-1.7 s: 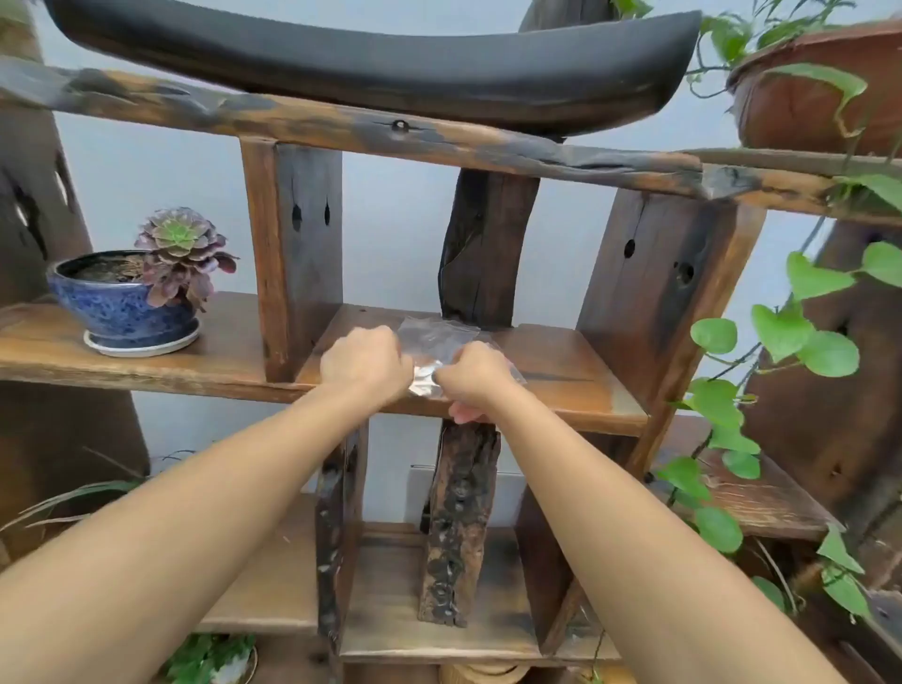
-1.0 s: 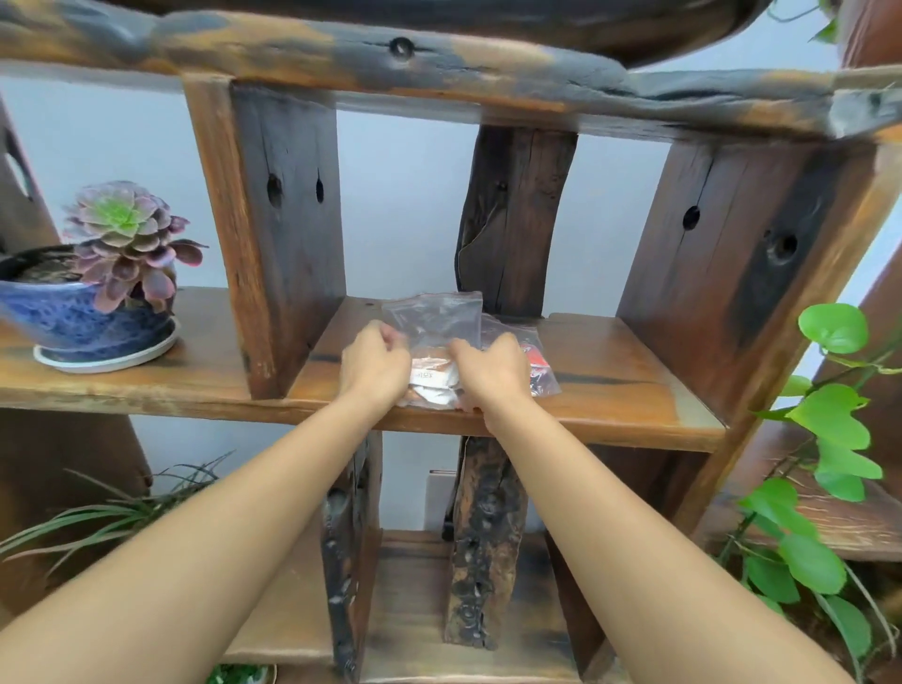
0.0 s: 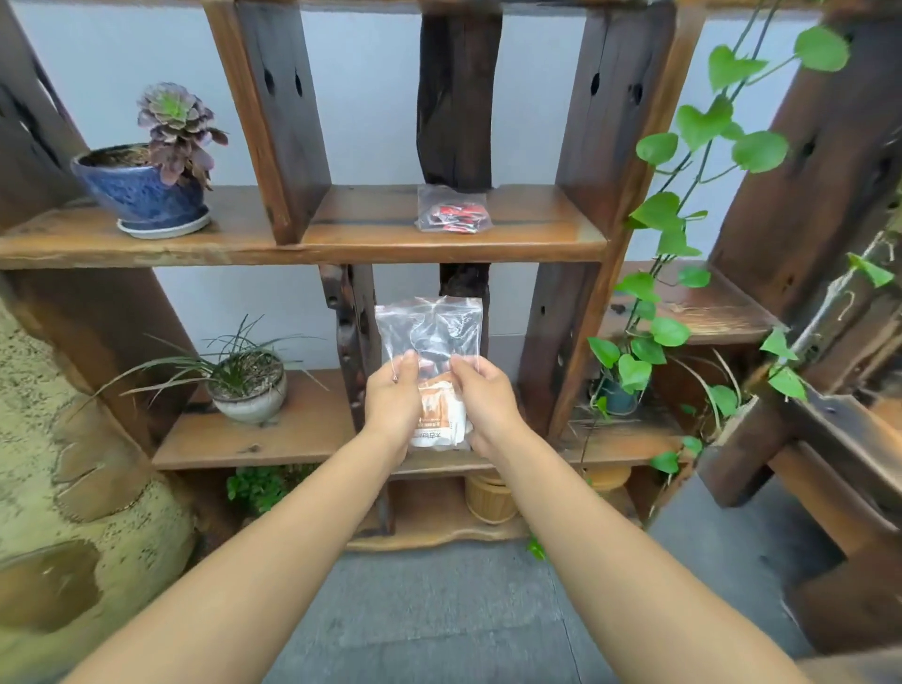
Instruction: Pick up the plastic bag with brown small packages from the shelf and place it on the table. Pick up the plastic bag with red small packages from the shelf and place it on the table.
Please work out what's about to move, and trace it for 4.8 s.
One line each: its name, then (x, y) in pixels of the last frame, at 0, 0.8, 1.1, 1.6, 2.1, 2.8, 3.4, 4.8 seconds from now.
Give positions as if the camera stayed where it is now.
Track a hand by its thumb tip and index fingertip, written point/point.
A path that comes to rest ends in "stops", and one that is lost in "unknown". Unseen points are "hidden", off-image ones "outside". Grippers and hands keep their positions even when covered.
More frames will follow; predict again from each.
clear zip bag for brown packets: (431, 367) outside hidden hidden hidden hidden hidden hidden
bunch of brown and white packets: (437, 410) outside hidden hidden hidden hidden hidden hidden
left hand: (413, 353)/(434, 370) outside unknown
right hand: (451, 365)/(449, 376) outside unknown

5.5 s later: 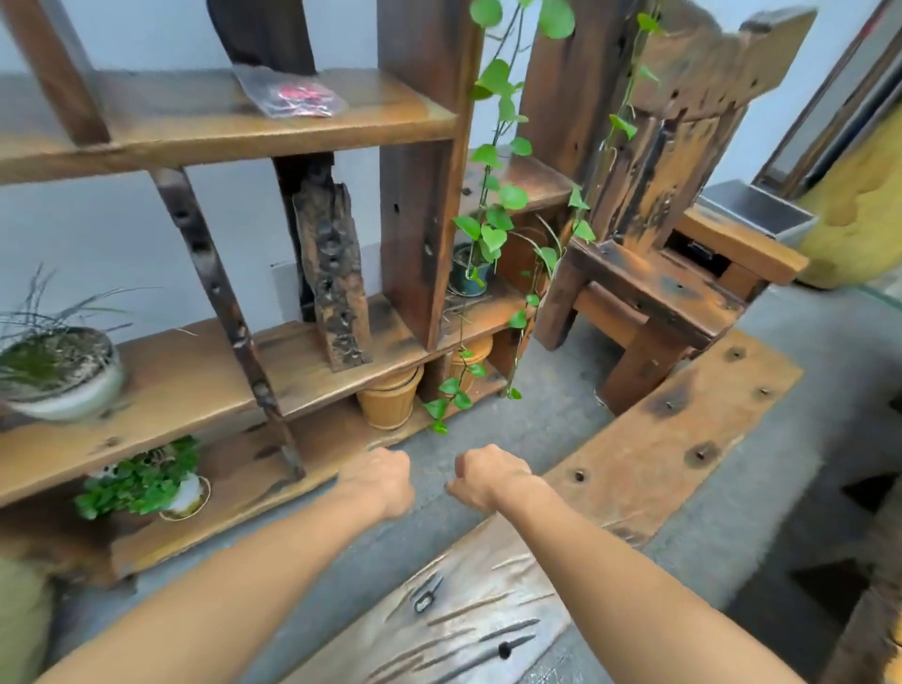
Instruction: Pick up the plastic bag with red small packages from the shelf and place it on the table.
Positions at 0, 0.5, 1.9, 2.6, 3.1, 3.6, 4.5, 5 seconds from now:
clear zip bag for red packets: (289, 93) (289, 93) (292, 97) (297, 100) (333, 193) (411, 288) outside outside
bunch of red packets: (303, 97) (303, 97) (297, 111) (312, 124) (344, 212) (410, 313) outside outside
left hand: (405, 480)/(393, 468) (357, 275)/(347, 273) (258, 74)/(256, 102) (291, 82)/(297, 108) (306, 157)/(320, 170) (383, 237)/(399, 272) outside outside
right hand: (447, 481)/(462, 473) (387, 300)/(402, 301) (318, 71)/(329, 99) (316, 101)/(315, 89) (343, 153)/(332, 169) (424, 268)/(415, 278) outside unknown

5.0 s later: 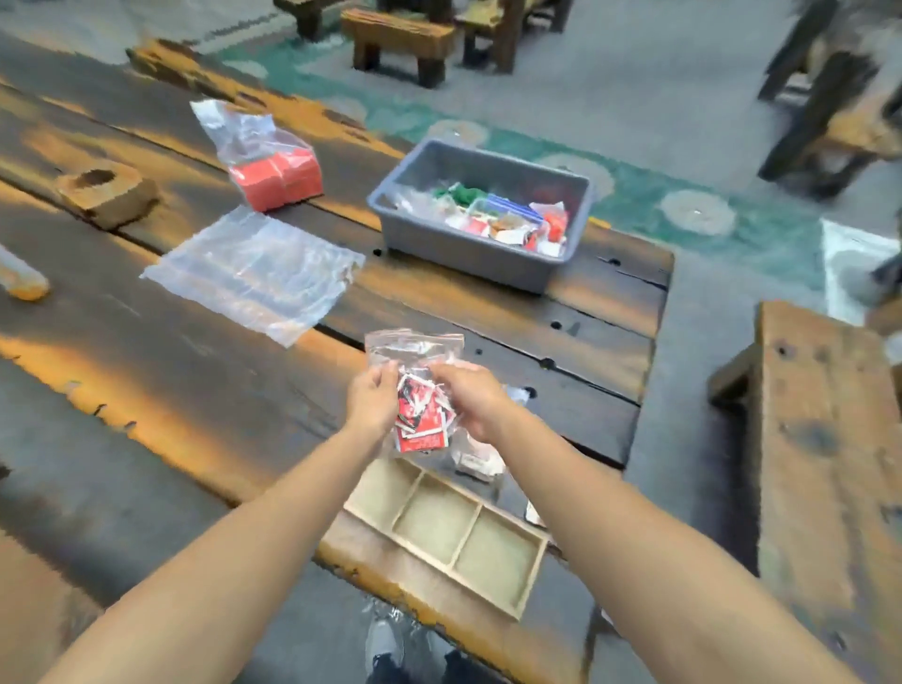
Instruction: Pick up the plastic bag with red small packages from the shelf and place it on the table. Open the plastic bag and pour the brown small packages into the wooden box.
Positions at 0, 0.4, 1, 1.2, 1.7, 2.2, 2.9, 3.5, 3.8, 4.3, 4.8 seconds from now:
clear zip bag for brown packets: (486, 440) (486, 440) (486, 440) (486, 440) (486, 440) (490, 419) (475, 428) (455, 436) (452, 412) (472, 388) (490, 412)
clear zip bag for red packets: (417, 391) (561, 436) (562, 456) (555, 457) (560, 449) stops
bunch of brown and white packets: (478, 458) (478, 458) (478, 458) (478, 458) (478, 458) (477, 452) (475, 459) (455, 450) (451, 432) (456, 401) (460, 440)
bunch of red packets: (420, 413) (559, 457) (558, 475) stops
left hand: (393, 366)/(398, 391) (547, 402)/(547, 429) (544, 429)/(546, 450) (540, 430)/(540, 452) (534, 417)/(538, 424) (475, 383)/(478, 387) (479, 376)/(474, 383) (471, 387)/(462, 409) (449, 365)/(438, 382) (479, 363)/(472, 374) (523, 361)/(514, 376)
right hand: (427, 377)/(421, 373) (582, 425)/(577, 424) (585, 446)/(576, 445) (578, 447)/(567, 445) (593, 443)/(584, 444) (540, 397)/(540, 401) (495, 405)/(514, 409) (479, 390)/(483, 401) (491, 414)/(490, 424) (512, 436)/(508, 424) (463, 451)/(471, 435)

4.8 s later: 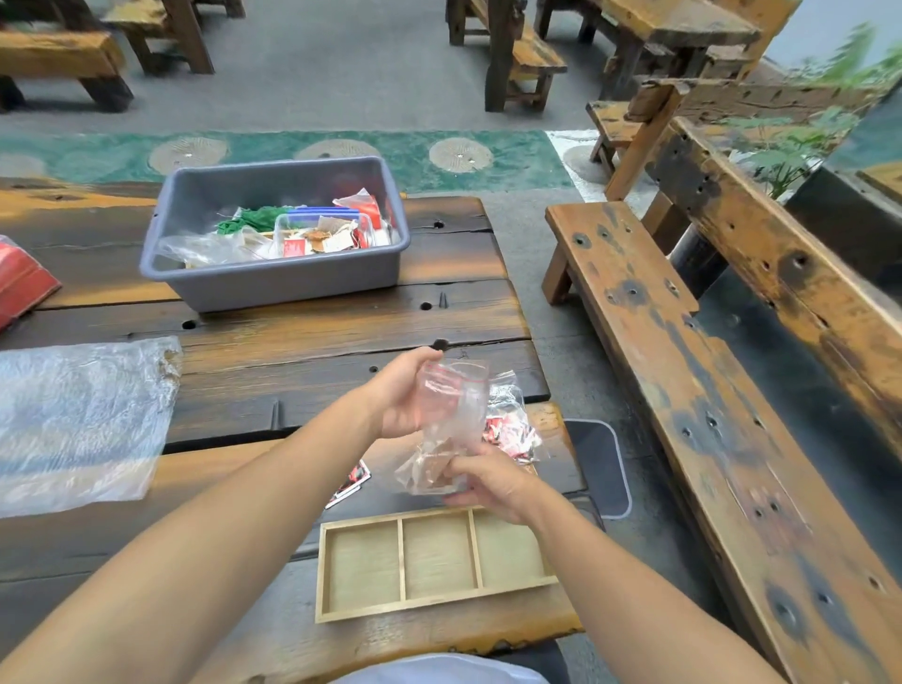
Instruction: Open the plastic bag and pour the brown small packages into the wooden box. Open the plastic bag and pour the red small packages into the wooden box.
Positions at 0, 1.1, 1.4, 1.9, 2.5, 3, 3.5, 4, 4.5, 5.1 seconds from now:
clear zip bag for brown packets: (445, 426) (472, 551) (494, 539) (504, 534) (510, 516) (487, 476) (429, 406) (396, 390) (398, 408) (388, 409)
bunch of brown and white packets: (431, 470) (460, 555) (478, 543) (487, 538) (530, 542) (515, 541) stops
left hand: (446, 360)/(449, 378) (513, 526)/(484, 522) (528, 516)/(490, 519) (535, 497)/(504, 485) (533, 480)/(507, 472) (499, 431)/(485, 436) (410, 400)/(406, 391) (383, 406)/(373, 397) (397, 396)/(380, 392) (491, 381)/(486, 380)
right hand: (440, 478)/(433, 456) (498, 545)/(458, 538) (512, 535)/(464, 533) (513, 546)/(471, 540) (503, 526)/(465, 517) (469, 483)/(440, 473) (429, 434)/(420, 428) (440, 427)/(426, 403) (478, 401)/(463, 386) (505, 383)/(498, 370)

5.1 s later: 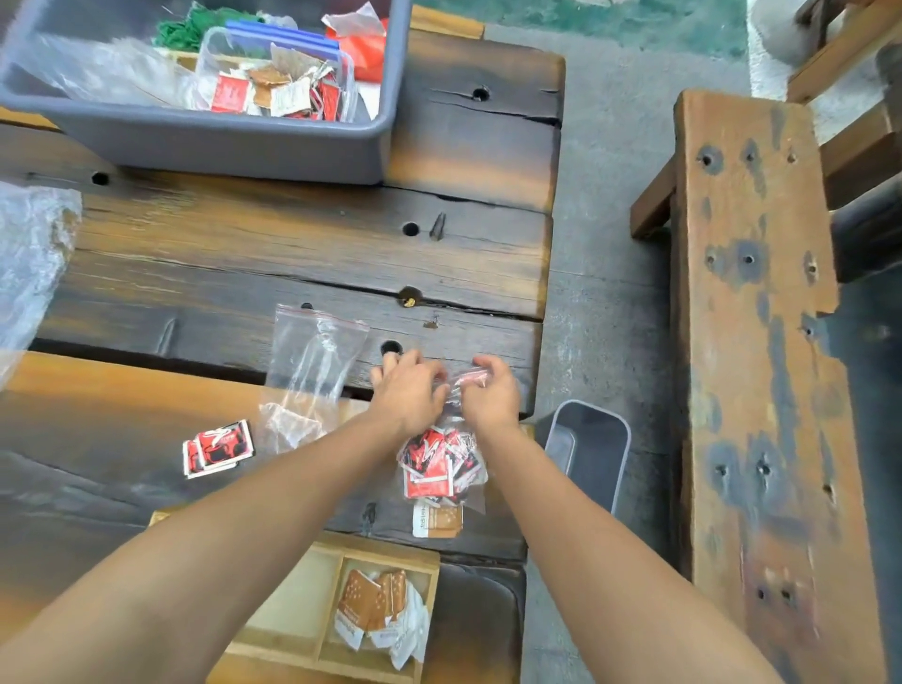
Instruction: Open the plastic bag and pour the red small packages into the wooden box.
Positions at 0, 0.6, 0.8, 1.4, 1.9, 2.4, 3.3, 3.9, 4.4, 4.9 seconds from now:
clear zip bag for red packets: (445, 437) (412, 475) (369, 523) (249, 582) (207, 634) (263, 634) (256, 593) (272, 591) (279, 577) (275, 594)
bunch of red packets: (440, 463) (413, 491) (385, 526) hidden hidden hidden (286, 552) (316, 541) (319, 512) (304, 531)
left hand: (447, 380)/(446, 371) (390, 427)/(394, 434) (368, 451)/(361, 471) (264, 553)/(267, 552) (232, 625)/(229, 605) (272, 608)/(254, 599) (249, 589)/(246, 583) (199, 591)/(194, 616) (234, 547)/(230, 564) (239, 553)/(232, 580)
right hand: (470, 385)/(470, 360) (415, 411)/(429, 373) (375, 434)/(400, 422) (266, 541)/(245, 562) (214, 636)/(230, 596) (269, 634)/(283, 591) (277, 584)/(285, 551) (359, 538)/(338, 547) (338, 527)/(338, 537) (379, 537)/(337, 500)

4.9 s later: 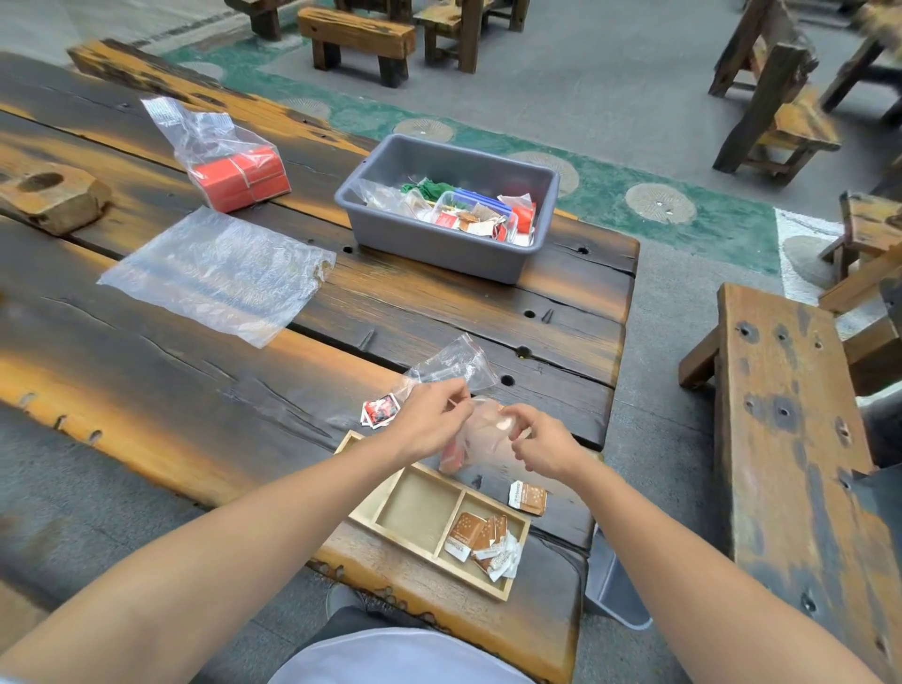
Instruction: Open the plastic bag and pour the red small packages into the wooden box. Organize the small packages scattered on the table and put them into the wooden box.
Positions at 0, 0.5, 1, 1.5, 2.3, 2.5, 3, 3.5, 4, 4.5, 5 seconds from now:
clear zip bag for red packets: (476, 436) (444, 416) (413, 502) (385, 517) (406, 502) (411, 500) (445, 429) (445, 356) stops
bunch of red packets: (454, 454) (433, 454) (395, 529) (372, 525) (428, 496) (426, 502) (415, 511) stops
left hand: (467, 405)/(462, 416) (451, 358)/(448, 361) (404, 469)/(398, 503) (380, 495)/(358, 509) (407, 450)/(392, 467) (409, 445)/(396, 460) (434, 382)/(433, 397) (415, 340)/(421, 335) (416, 348)/(417, 345) (401, 352)/(400, 354) (330, 408)/(318, 391)
right hand: (522, 442)/(498, 418) (442, 469)/(437, 432) (393, 524)/(378, 526) (367, 513)/(340, 510) (408, 502)/(387, 494) (407, 498)/(384, 495) (442, 445)/(416, 433) (455, 375)/(454, 359) (444, 379)/(448, 371) (467, 406)/(463, 399) (490, 414)/(494, 397)

